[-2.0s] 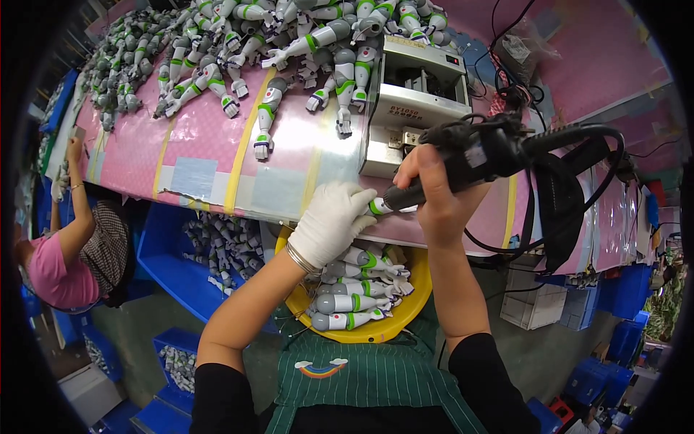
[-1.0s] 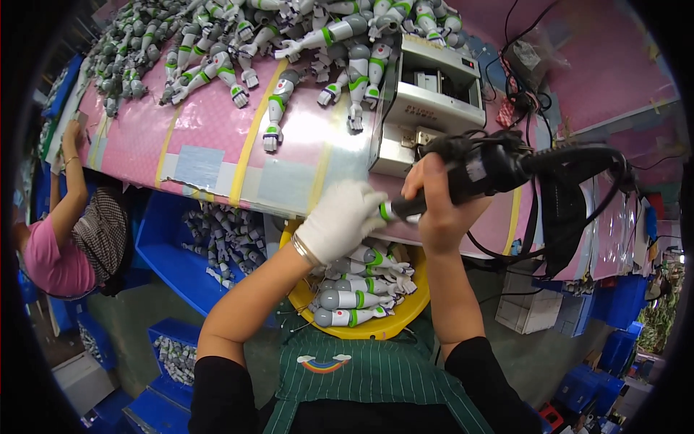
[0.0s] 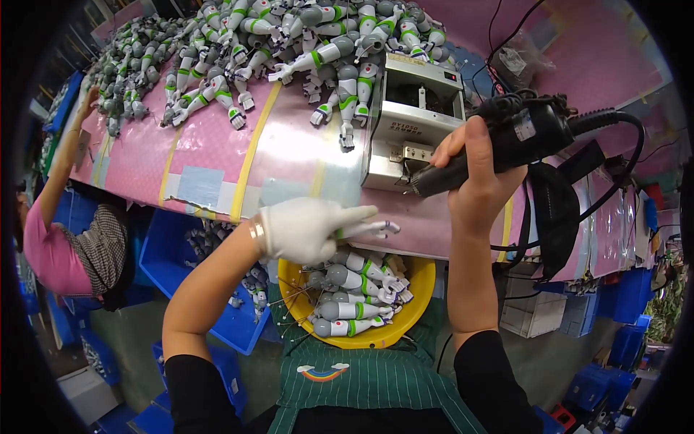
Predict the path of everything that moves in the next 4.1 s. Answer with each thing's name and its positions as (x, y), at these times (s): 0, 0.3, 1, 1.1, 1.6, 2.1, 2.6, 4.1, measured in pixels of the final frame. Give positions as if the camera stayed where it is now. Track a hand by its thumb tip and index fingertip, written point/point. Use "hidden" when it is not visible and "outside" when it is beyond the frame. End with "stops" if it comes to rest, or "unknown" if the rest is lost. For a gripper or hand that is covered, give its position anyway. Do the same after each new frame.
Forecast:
black electric screwdriver: (499, 146) (489, 176) (461, 195) (452, 201) (456, 203) (468, 187) (486, 129) (449, 179)
white and green toy arm: (345, 231) (359, 211) (373, 220) (372, 219) (370, 221) (368, 244) (355, 280) hidden
white and green toy arm: (347, 102) (347, 102) (347, 102) (347, 102) (347, 102) (347, 102) (343, 109) (369, 221)
left hand: (327, 241)/(364, 211) (358, 229)/(364, 203) (369, 239)/(371, 213) (370, 237)/(371, 212) (373, 238)/(373, 212) (365, 262)/(367, 240) (347, 103)/(356, 93) (371, 235)/(365, 216)
right hand: (472, 118)/(470, 117) (461, 152)/(460, 152) (417, 175)/(432, 162) (410, 180)/(428, 165) (400, 195)/(424, 177) (442, 168)/(444, 155) (455, 102)/(459, 100) (409, 166)/(419, 153)

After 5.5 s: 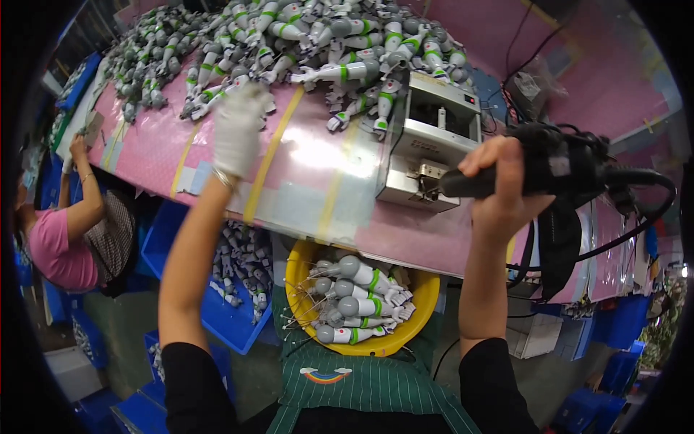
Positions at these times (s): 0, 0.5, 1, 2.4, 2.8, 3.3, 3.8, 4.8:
black electric screwdriver: (526, 174) (509, 161) (514, 190) (458, 217) (446, 215) (519, 158) (500, 164) (471, 205)
white and green toy arm: hidden (259, 93) (273, 152) (376, 231) (376, 232) (354, 290) stops
white and green toy arm: (342, 74) (342, 74) (342, 74) (342, 74) (342, 74) (342, 74) (355, 127) (379, 236)
left hand: (266, 120)/(272, 107) (263, 107)/(270, 97) (280, 160)/(292, 143) (372, 246)/(366, 230) (369, 249)/(366, 231) (356, 117)/(363, 94) (329, 152)/(338, 136) (374, 247)/(379, 225)
right hand: (503, 139)/(501, 141) (486, 135)/(485, 137) (491, 166)/(488, 167) (409, 201)/(426, 192) (416, 194)/(431, 182) (494, 129)/(492, 129) (474, 140)/(470, 144) (440, 187)/(452, 166)

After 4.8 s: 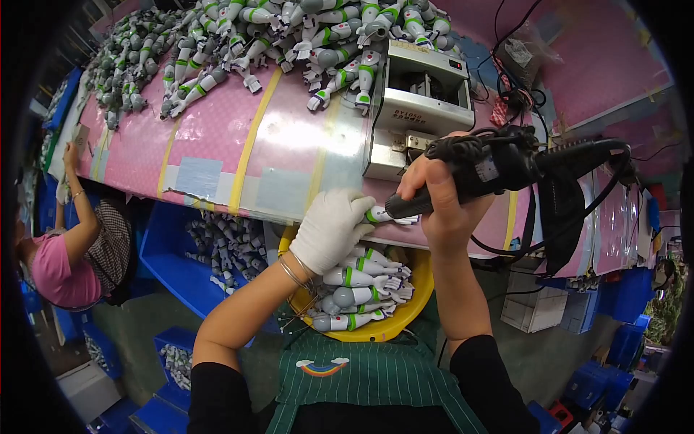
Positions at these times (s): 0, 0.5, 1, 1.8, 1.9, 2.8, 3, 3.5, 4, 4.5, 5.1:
black electric screwdriver: (466, 179) (449, 194) (446, 190) (524, 140) (525, 141) (488, 143) (475, 164) (449, 180) (447, 189) (492, 169) (493, 116)
white and green toy arm: (371, 216) (372, 215) (376, 212) (372, 253) (372, 253) (372, 253) (372, 253) (372, 253) (372, 253) hidden hidden
white and green toy arm: (201, 88) (201, 88) (201, 88) (201, 93) (208, 91) (356, 213) (368, 208) (369, 205) (368, 204) (362, 250) (371, 253)
white and green toy arm: hidden hidden hidden hidden hidden (228, 106) (228, 106) (228, 106) (228, 106) (228, 106) (236, 131)
left hand: (367, 228)/(371, 204) (369, 227)/(371, 203) (371, 225)/(372, 202) (207, 97)/(199, 73) (211, 102)/(203, 78) (354, 223)/(357, 203) (367, 222)/(369, 197) (372, 219)/(369, 197) (372, 218)/(368, 200) (363, 261)/(362, 239) (235, 137)/(240, 121)
right hand: (430, 160)/(443, 136) (397, 181)/(416, 168) (396, 170)/(421, 157) (507, 113)/(505, 106) (506, 114)/(504, 108) (457, 121)/(454, 121) (444, 142)/(436, 152) (409, 159)/(426, 147) (399, 168)/(418, 153) (457, 142)/(455, 140) (450, 95)/(455, 94)

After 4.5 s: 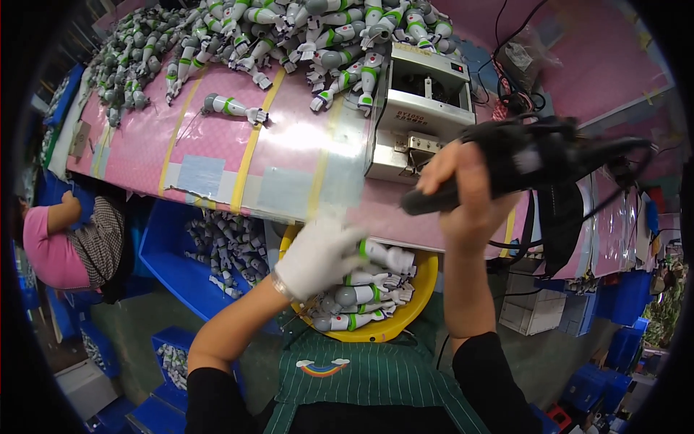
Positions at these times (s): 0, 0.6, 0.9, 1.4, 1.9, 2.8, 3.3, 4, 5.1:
black electric screwdriver: (493, 169) (495, 118) (473, 155) (450, 171) (451, 187) (515, 173) (527, 132) (507, 138) (473, 176)
white and green toy arm: (231, 107) (240, 130) (359, 213) (370, 212) (370, 212) (383, 278) (364, 268) stops
white and green toy arm: (342, 81) (342, 81) (342, 81) (342, 81) (342, 81) (342, 81) (343, 80) (314, 176) (363, 205)
left hand: (365, 262)/(363, 239) (238, 136)/(243, 120) (355, 223)/(353, 207) (371, 222)/(367, 207) (370, 223)/(369, 205) (382, 289)/(386, 262) (337, 107)/(330, 95) (338, 200)/(345, 194) (375, 212)/(374, 201)
right hand: (460, 143)/(458, 141) (453, 97)/(458, 96) (441, 130)/(440, 132) (410, 150)/(416, 145) (395, 171)/(415, 159) (497, 144)/(481, 155) (511, 101)/(500, 105) (482, 110)/(478, 112) (430, 152)/(441, 131)

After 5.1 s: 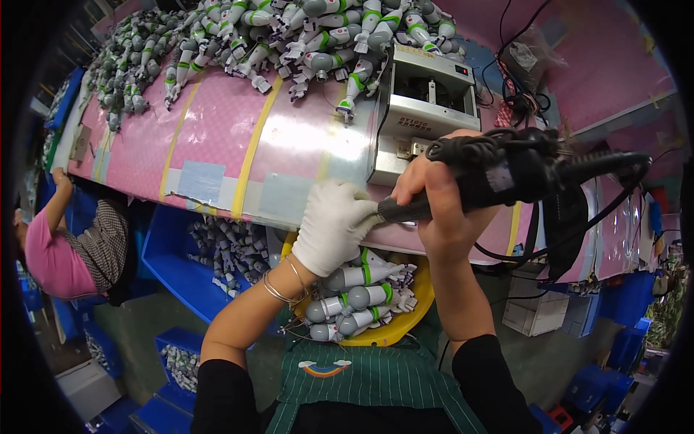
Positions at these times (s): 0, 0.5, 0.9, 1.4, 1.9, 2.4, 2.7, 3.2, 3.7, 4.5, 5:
black electric screwdriver: (475, 187) (533, 153) (501, 128) (464, 176) (464, 203) (461, 193) (488, 200) (521, 206) (541, 245) (502, 146) (464, 164)
yellow plastic basin: (358, 285) (358, 285) (358, 285) (358, 285) (358, 285) (358, 285) (358, 285) (358, 285) (367, 285) (246, 295) (108, 240)
white and green toy arm: (363, 212) (374, 215) (374, 215) (378, 217) (381, 219) (389, 214) (382, 238) (363, 266) hidden hidden hidden
left hand: (376, 218)/(375, 207) (415, 129)/(416, 119) (380, 197)/(384, 174) (375, 228)/(379, 204) (379, 231)/(380, 210) (384, 222)/(382, 207) (380, 252)/(379, 232) (273, 257)/(268, 240) (299, 298)/(311, 291) (251, 358)/(251, 336) (135, 306)/(130, 286)
right hand: (431, 163)/(442, 139) (509, 117)/(502, 117) (466, 107)/(467, 106) (431, 155)/(435, 154) (418, 189)/(437, 168) (430, 167)/(428, 177) (474, 184)/(474, 169) (527, 183)/(504, 192) (551, 227)/(532, 228) (500, 126)/(500, 124) (231, 164)/(228, 154)

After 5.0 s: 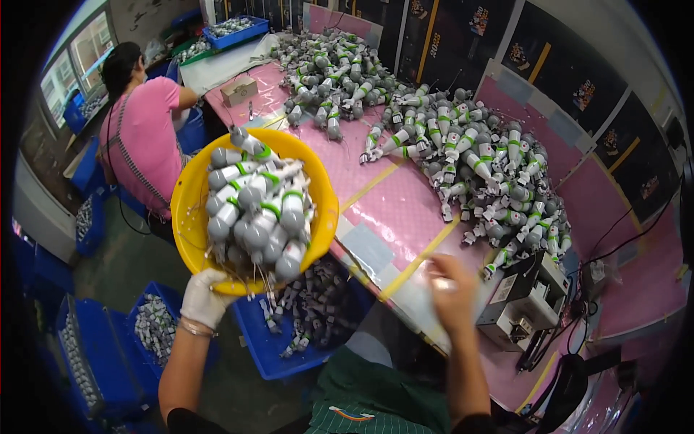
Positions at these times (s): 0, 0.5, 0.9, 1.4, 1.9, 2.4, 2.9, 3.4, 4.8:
yellow plastic basin: (255, 212) (236, 55) (317, 51) (287, 39) (313, 12) (319, 55) (436, 89) (495, 247) (564, 277)
left hand: (220, 276)/(225, 254) (207, 90)/(210, 79) (308, 55)/(308, 49) (273, 51)/(264, 50) (302, 16)/(288, 15) (256, 100)/(256, 95) (320, 133)/(329, 123) (416, 102)/(408, 103) (388, 170)/(383, 169)
right hand: (428, 267)/(429, 258) (296, 211)/(304, 215) (315, 203)/(325, 211) (314, 204)/(324, 211) (319, 202)/(327, 209) (322, 193)/(327, 192) (442, 163)/(434, 152) (464, 178)/(452, 167) (430, 295)/(415, 291)

